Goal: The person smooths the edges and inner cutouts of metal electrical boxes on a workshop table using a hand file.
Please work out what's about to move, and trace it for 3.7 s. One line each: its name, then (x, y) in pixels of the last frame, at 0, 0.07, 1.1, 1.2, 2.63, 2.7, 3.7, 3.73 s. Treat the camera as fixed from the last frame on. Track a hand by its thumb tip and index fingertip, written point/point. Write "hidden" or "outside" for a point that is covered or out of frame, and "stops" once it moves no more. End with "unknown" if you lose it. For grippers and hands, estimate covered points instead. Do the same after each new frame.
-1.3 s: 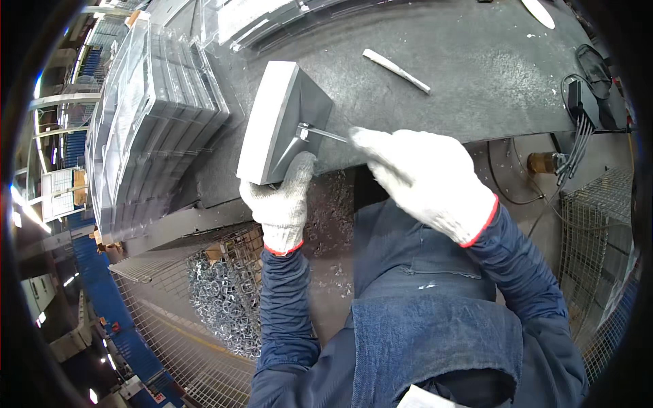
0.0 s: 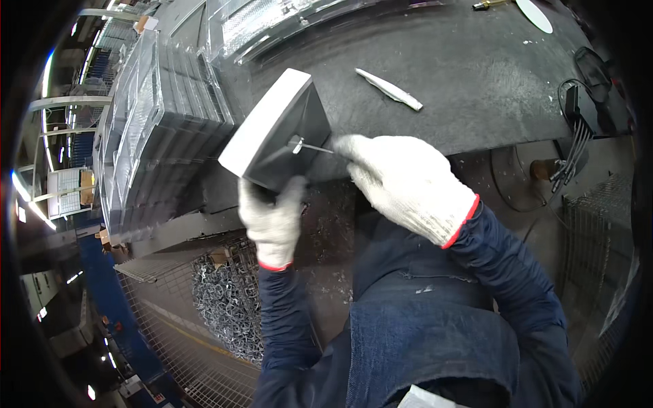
gray metal electrical box: (278, 129) (272, 131) (296, 147) (302, 149) (316, 166) (316, 171) (313, 161) (313, 162)
thin metal hand file: (320, 149) (311, 152) (316, 138) (324, 142) (333, 157) (339, 160) (331, 138) (332, 140)
left hand: (301, 178)/(270, 156) (279, 181)/(245, 151) (315, 88)/(305, 78) (323, 89)/(311, 76) (342, 101)/(323, 81) (340, 100)/(322, 81) (341, 99)/(323, 76) (339, 98)/(322, 75)
right hand: (357, 167)/(345, 145) (354, 170)/(341, 147) (366, 154)/(350, 138) (369, 165)/(356, 146) (359, 183)/(360, 172) (361, 181)/(360, 170) (354, 165)/(350, 151) (352, 164)/(349, 152)

